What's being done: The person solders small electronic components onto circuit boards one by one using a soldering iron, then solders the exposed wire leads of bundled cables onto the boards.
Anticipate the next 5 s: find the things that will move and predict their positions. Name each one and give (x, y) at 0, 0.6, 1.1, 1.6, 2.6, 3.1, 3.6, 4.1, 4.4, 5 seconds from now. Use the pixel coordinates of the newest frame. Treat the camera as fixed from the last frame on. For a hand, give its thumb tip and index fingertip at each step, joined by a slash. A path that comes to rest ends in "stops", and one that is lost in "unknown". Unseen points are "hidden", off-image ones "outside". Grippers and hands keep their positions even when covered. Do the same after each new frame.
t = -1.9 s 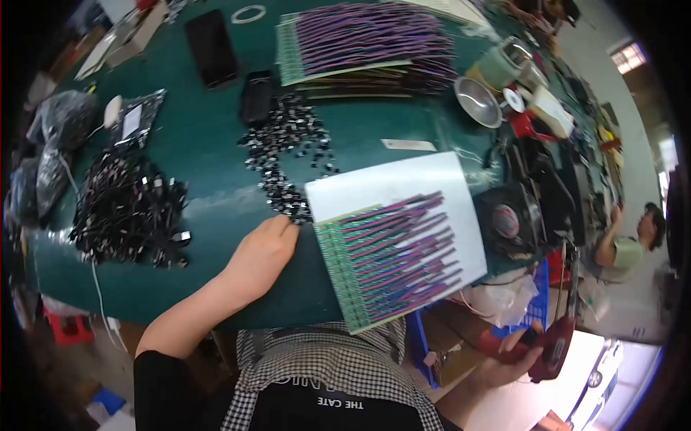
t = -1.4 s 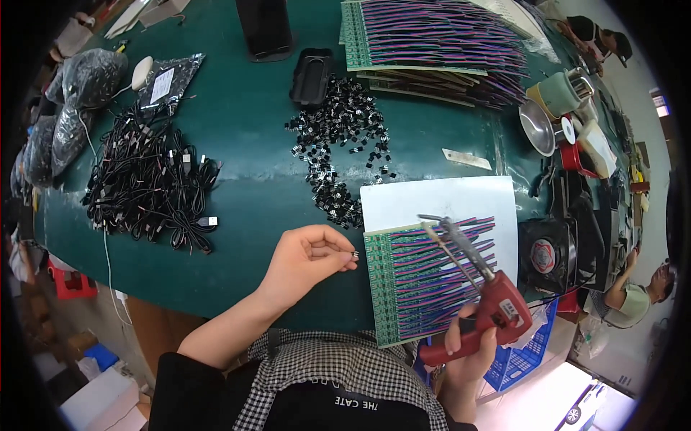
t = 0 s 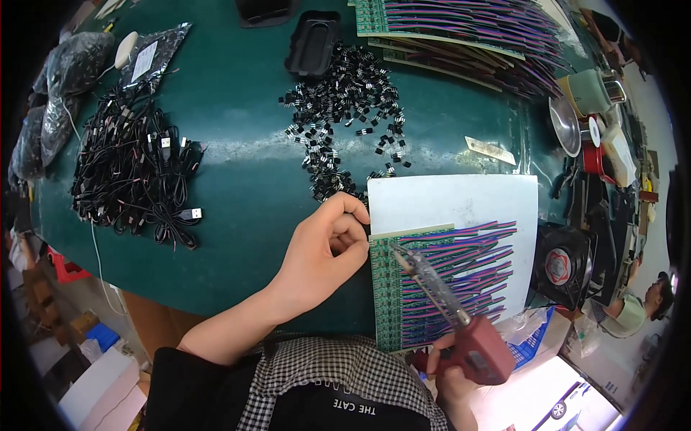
red soldering gun: (471, 340) (455, 343) (453, 343) (449, 345) (457, 348) (463, 345) (468, 343) (468, 342) (468, 342) (454, 346)
small black three-pin component: hidden hidden hidden hidden hidden hidden hidden hidden (348, 250) (367, 251)
left hand: (363, 247)/(361, 223) (364, 247)/(363, 229) (365, 247)/(362, 229) (366, 247)/(362, 229) (365, 244)/(362, 229) (331, 232)/(332, 208) (329, 224)/(332, 215) (320, 230)/(327, 227) (340, 250)/(347, 244) (365, 252)/(356, 227)
right hand: (442, 375)/(447, 335) (415, 365)/(425, 338) (420, 368)/(428, 333) (411, 370)/(433, 331) (417, 361)/(426, 338) (437, 374)/(437, 333) (443, 377)/(445, 331) (444, 376)/(445, 331) (445, 375)/(443, 331) (431, 375)/(425, 338)

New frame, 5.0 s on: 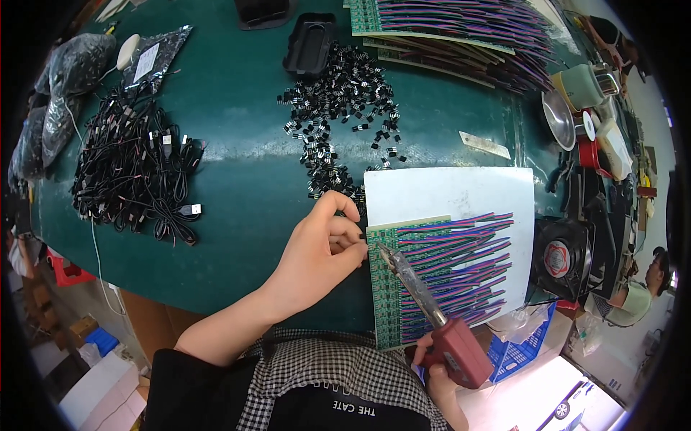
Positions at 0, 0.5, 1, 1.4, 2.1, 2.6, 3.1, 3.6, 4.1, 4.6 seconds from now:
left hand: (363, 246)/(354, 222) (363, 248)/(354, 227) (361, 248)/(354, 226) (362, 248)/(354, 226) (361, 248)/(354, 227) (361, 247)/(354, 227) (354, 246)/(340, 221) (313, 214)/(312, 200) (362, 262)/(363, 253) (361, 256)/(350, 230)
right hand: (433, 370)/(425, 334) (414, 365)/(423, 333) (413, 365)/(421, 337) (411, 366)/(423, 338) (410, 365)/(424, 337) (411, 368)/(424, 332) (433, 373)/(438, 329) (436, 374)/(440, 331) (436, 372)/(436, 330) (416, 370)/(418, 344)

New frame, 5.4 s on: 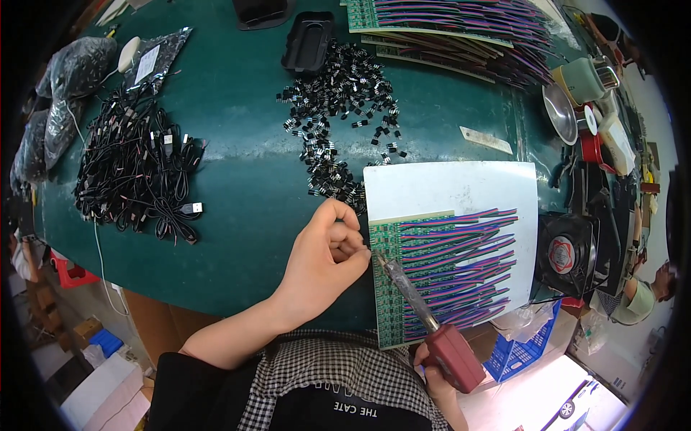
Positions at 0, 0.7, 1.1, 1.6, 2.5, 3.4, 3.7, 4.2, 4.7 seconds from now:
red soldering gun: (447, 346) (448, 348) (456, 350) (448, 344) (466, 347) (454, 352) (446, 353) stops
left hand: (364, 253)/(351, 228) (365, 253)/(352, 229) (366, 253)/(351, 230) (366, 251)/(354, 230) (308, 194)/(312, 181) (365, 265)/(358, 246) stops
right hand: (413, 369)/(427, 332) (415, 370)/(417, 349) (430, 374)/(426, 338) (420, 369)/(422, 332) (443, 377)/(439, 332) (424, 378)/(424, 340) (417, 371)/(418, 352) (414, 371)/(419, 346) (416, 371)/(417, 346)

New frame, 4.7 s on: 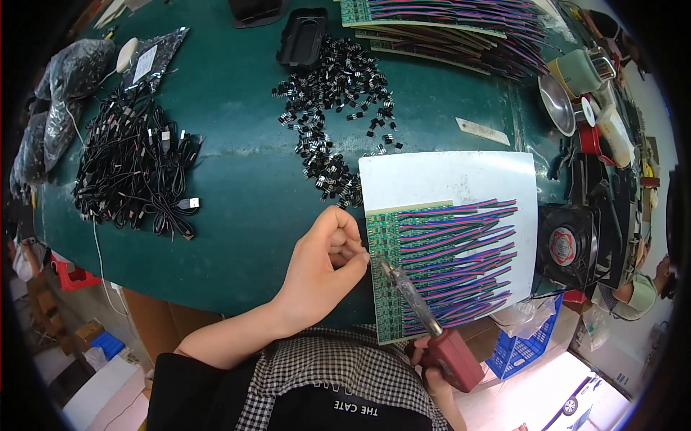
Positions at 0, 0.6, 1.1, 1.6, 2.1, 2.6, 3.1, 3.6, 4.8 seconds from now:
left hand: (364, 254)/(353, 238) (365, 254)/(354, 239) (350, 250)/(346, 224) (321, 198)/(313, 187) (296, 216)/(294, 211) (359, 272)/(360, 267) (360, 269)/(362, 264) (361, 264)/(353, 258) (361, 264)/(354, 263)
right hand: (418, 368)/(418, 341) (417, 375)/(420, 339) (430, 371)/(423, 334) (432, 379)/(429, 335) (437, 376)/(429, 334) (432, 376)/(430, 334) (434, 377)/(428, 334) (430, 376)/(425, 336) (416, 376)/(423, 341)

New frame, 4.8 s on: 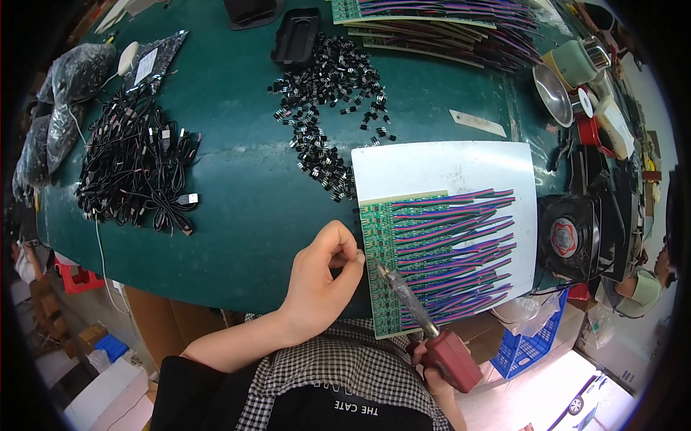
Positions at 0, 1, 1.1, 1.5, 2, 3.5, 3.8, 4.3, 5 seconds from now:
red soldering gun: (446, 350) (459, 347) (462, 345) (463, 342) (462, 342) (456, 345) (450, 349) (445, 349) (443, 350)
small black three-pin component: hidden hidden hidden hidden (296, 182) (364, 268) stops
left hand: (357, 257)/(350, 256) (356, 255)/(348, 256) (359, 256)/(350, 254) (304, 184)/(300, 163) (292, 188)/(289, 185) (359, 268)/(354, 256) (358, 267)/(348, 255) stops
right hand: (416, 373)/(424, 338) (430, 375)/(427, 333) (429, 377)/(427, 333) (443, 372)/(433, 331) (439, 374)/(440, 329) (435, 373)/(430, 332) (425, 375)/(422, 340) (417, 371)/(418, 352) (417, 373)/(419, 347)

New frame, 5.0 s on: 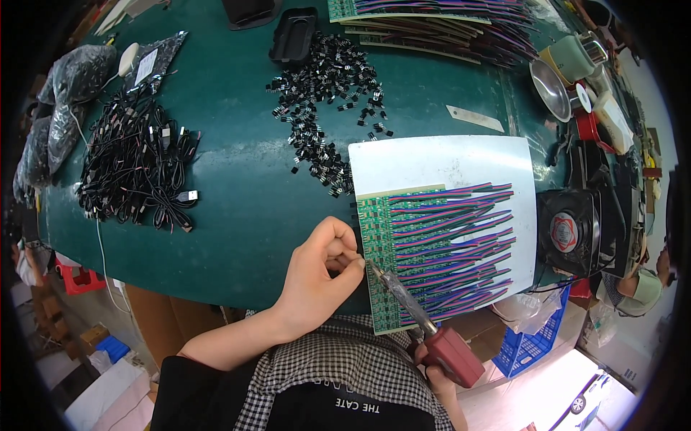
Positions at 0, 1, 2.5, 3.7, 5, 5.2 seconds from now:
red soldering gun: (445, 347) (560, 339) (455, 353) (444, 353) (463, 349) (468, 347)
left hand: (359, 262)/(348, 249) (338, 251)/(331, 239) (362, 272)/(350, 259) (362, 271)/(350, 259) (343, 249)/(339, 238) (312, 206)/(311, 191)
right hand: (418, 370)/(420, 344) (557, 333)/(565, 322) (429, 377)/(425, 344) (416, 375)/(422, 348) (445, 378)/(434, 338) (447, 381)/(440, 336)

